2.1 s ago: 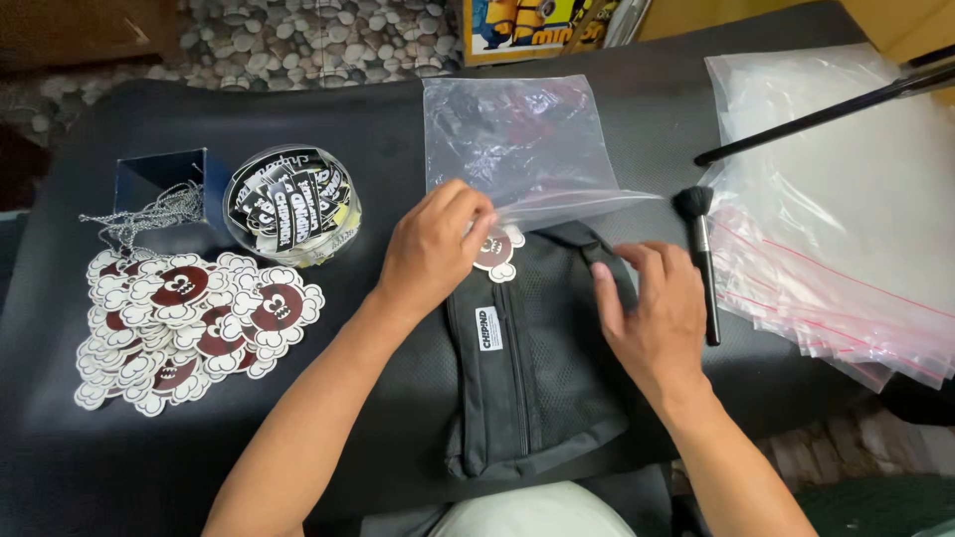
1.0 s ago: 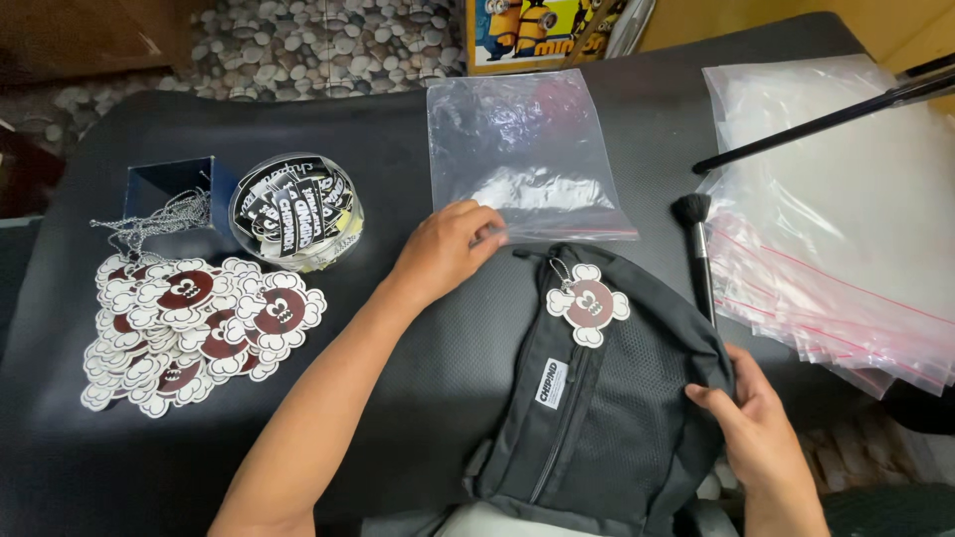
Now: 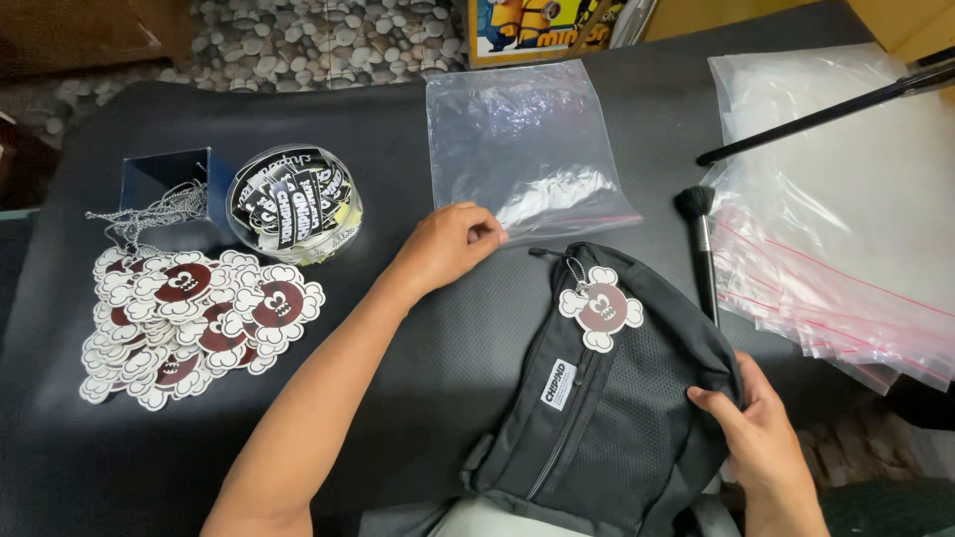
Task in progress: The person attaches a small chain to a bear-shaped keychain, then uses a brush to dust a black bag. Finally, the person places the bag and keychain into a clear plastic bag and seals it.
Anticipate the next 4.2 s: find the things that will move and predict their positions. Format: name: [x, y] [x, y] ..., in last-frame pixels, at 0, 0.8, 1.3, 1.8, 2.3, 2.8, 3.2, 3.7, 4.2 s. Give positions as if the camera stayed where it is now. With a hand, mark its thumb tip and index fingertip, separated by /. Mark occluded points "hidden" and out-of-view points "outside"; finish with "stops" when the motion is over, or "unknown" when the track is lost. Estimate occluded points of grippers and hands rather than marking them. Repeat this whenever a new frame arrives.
black zip pouch with bear tag: [615, 391] [622, 392] [625, 392] [595, 383] [558, 333] [552, 318] [535, 270] [538, 252] [531, 294]
clear plastic zip bag: [522, 154] [522, 156] [524, 160] [524, 159] [528, 160] [520, 164] [528, 167] [527, 168] [525, 199]
left hand: [504, 236]/[498, 242] [502, 245]/[495, 249] [509, 240]/[496, 241] [520, 232]/[507, 239] [533, 248]/[515, 249] [519, 249]/[509, 265] [502, 252]/[510, 265] [489, 264]/[480, 279] [465, 317]/[462, 321]
right hand: [695, 392]/[701, 360] [702, 401]/[708, 361] [703, 403]/[716, 377] [671, 376]/[672, 343] [640, 291]/[636, 273] [602, 445]/[659, 344] [588, 377]/[599, 334] [564, 365]/[568, 346] [530, 408]/[528, 391]

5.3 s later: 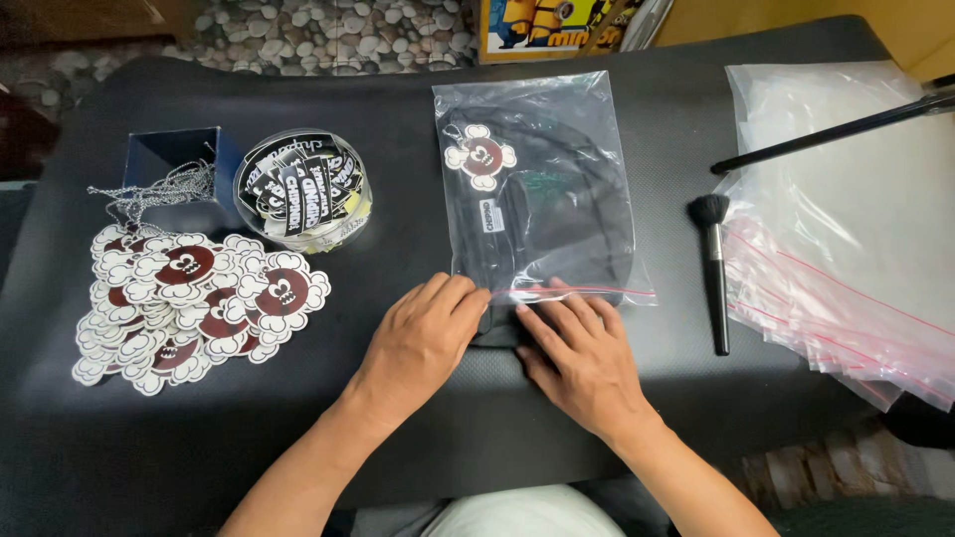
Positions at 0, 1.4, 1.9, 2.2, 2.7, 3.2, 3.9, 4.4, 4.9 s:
black zip pouch with bear tag: [540, 227] [532, 187] [531, 188] [531, 188] [531, 188] [531, 188] [531, 188] [532, 211] [535, 241]
clear plastic zip bag: [537, 189] [529, 187] [529, 190] [524, 188] [520, 189] [518, 188] [530, 189] [530, 211] [532, 238]
small CHIPIND logo sticker: hidden hidden hidden hidden [303, 174] [526, 335] [532, 204] [536, 223] [539, 243]
left hand: [478, 305]/[481, 307] [473, 310]/[482, 297] [478, 307]/[479, 309] [479, 309]/[480, 308] [471, 310]/[475, 306] [485, 284]/[480, 294] [492, 301]/[488, 276] [480, 345]/[470, 363] [450, 259]/[486, 245]
right hand: [522, 340]/[514, 306] [498, 320]/[501, 295] [393, 237]/[395, 218] [323, 188]/[306, 160] [321, 147]/[308, 133] [572, 345]/[552, 322] [541, 331]/[545, 284] [645, 296]/[657, 266] [668, 303]/[671, 281]

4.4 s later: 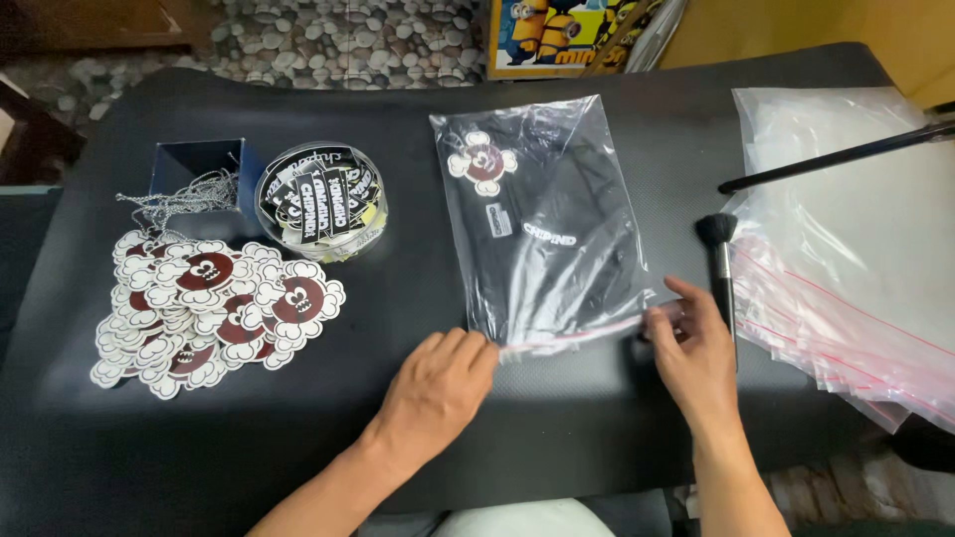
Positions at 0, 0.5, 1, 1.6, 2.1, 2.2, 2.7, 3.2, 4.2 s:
black zip pouch with bear tag: [545, 224] [546, 254] [562, 267] [510, 352] [523, 346] [535, 343] [529, 348] [528, 360] [530, 360]
clear plastic zip bag: [543, 224] [543, 251] [556, 262] [510, 353] [520, 343] [533, 340] [530, 342] stops
small CHIPIND logo sticker: [549, 236] [551, 255] [571, 262] [554, 290] [541, 312] [543, 305] [542, 307] [538, 321] [536, 321]
left hand: [493, 355]/[482, 373] [463, 269]/[499, 256] [505, 313]/[505, 316] [604, 349]/[584, 328] [455, 292]/[437, 257] [453, 298]/[435, 266] [578, 204]/[569, 188] [569, 208]/[564, 208] [567, 204]/[558, 212]
right hand: [654, 310]/[666, 281] [675, 317]/[678, 295] [711, 260]/[718, 234] [498, 203]/[494, 145] [632, 245]/[648, 219] [631, 226]/[648, 200] [621, 195]/[612, 200] [620, 214]/[619, 205] [629, 210]/[628, 195]

